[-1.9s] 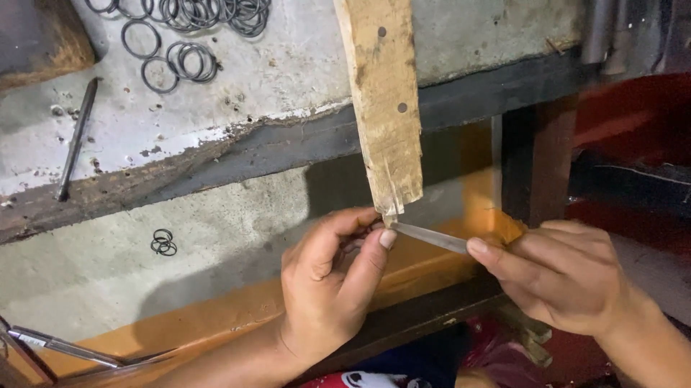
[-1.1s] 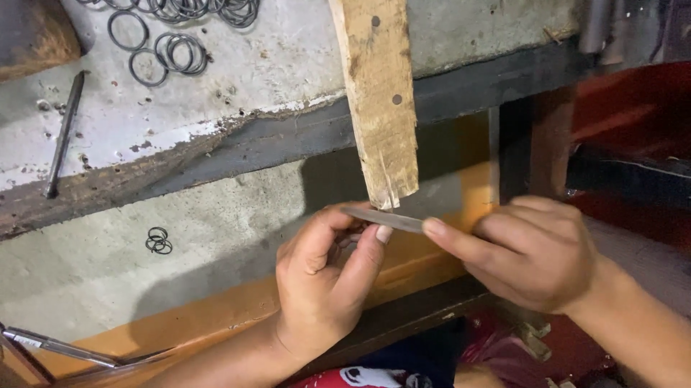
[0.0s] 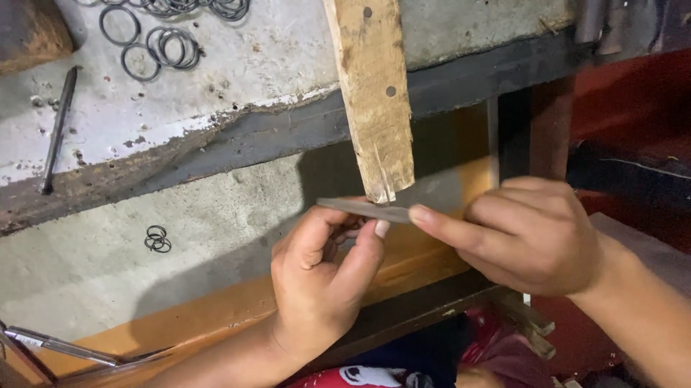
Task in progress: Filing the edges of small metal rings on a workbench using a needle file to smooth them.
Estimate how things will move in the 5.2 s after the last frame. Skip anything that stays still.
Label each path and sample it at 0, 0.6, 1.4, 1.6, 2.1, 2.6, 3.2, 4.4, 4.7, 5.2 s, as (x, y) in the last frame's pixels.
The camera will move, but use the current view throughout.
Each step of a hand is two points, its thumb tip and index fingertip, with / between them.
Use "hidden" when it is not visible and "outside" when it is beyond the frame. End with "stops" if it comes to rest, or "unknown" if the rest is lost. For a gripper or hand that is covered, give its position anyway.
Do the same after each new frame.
flat metal file: (378, 211) (365, 208) (468, 198) (438, 213) (416, 271) (423, 268) (435, 273) (453, 197) (449, 178) (405, 191)
small dark metal ring: hidden hidden (380, 215) (389, 257) (409, 293) (418, 293) (415, 291) (425, 279) (384, 202) (386, 191)
left hand: (378, 224)/(372, 217) (377, 224)/(372, 212) (374, 231)/(376, 212) (384, 266)/(393, 241) (397, 289)/(400, 278) (412, 301)/(412, 280) (407, 290)/(409, 279) (418, 311)/(428, 289) (372, 221)/(382, 212) (368, 201)/(368, 196)
right hand: (452, 221)/(417, 212) (442, 221)/(407, 208) (508, 239)/(507, 199) (441, 269)/(438, 234) (432, 295)/(431, 287) (432, 302)/(437, 290) (431, 324)/(412, 319) (445, 281)/(438, 289) (483, 252)/(430, 227) (434, 260)/(431, 207)

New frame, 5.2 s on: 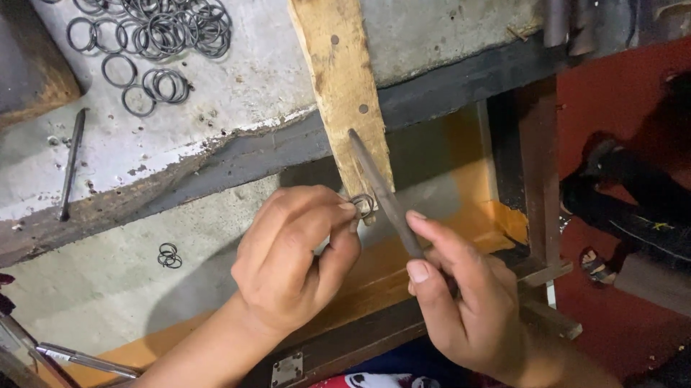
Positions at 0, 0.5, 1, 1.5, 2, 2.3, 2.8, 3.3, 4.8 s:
flat metal file: (389, 203) (388, 226) (383, 208) (354, 174) (400, 199) (393, 201) (384, 214) (379, 206) (357, 198)
small dark metal ring: (362, 206) (366, 212) (368, 214) (368, 215) (369, 219) (366, 225) (370, 223) stops
left hand: (346, 216)/(345, 211) (352, 230)/(355, 222) (353, 233)/(355, 221) (349, 243)/(358, 219) (356, 237)/(355, 228) (347, 252)/(352, 236) (357, 239)/(355, 233) (359, 238)/(356, 232) (366, 247)/(363, 232)
right hand: (420, 268)/(415, 217) (417, 293)/(410, 242) (414, 276)/(407, 230) (394, 246)/(392, 208) (429, 264)/(427, 222) (420, 270)/(420, 221) (421, 275)/(412, 235) (416, 270)/(411, 226) (403, 263)/(406, 228)

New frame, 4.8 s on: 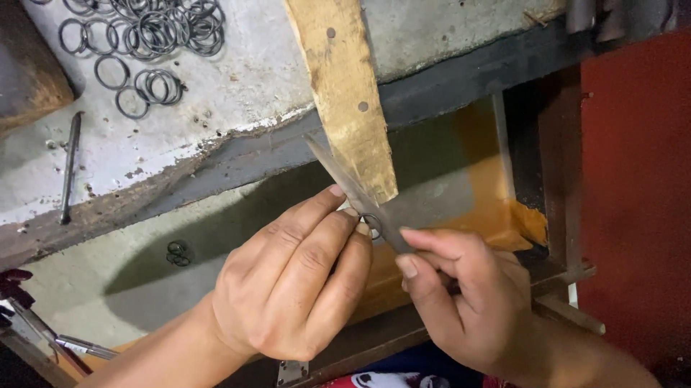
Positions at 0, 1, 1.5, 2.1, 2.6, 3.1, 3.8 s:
flat metal file: (358, 196) (385, 218) (379, 225) (465, 200) (424, 241) (395, 231) (377, 198)
small dark metal ring: (369, 226) (370, 225) (371, 227) (391, 273) (388, 294) (355, 229) (368, 227)
left hand: (361, 252)/(360, 235) (364, 243)/(358, 235) (369, 246)/(362, 238) (381, 298)/(377, 284) (383, 302)/(377, 288) (350, 230)/(347, 227) (359, 226)/(350, 234)
right hand: (406, 265)/(410, 228) (424, 286)/(430, 244) (418, 287)/(423, 254) (423, 306)/(414, 261) (407, 304)/(403, 286) (422, 290)/(421, 242) (407, 265)/(414, 234)

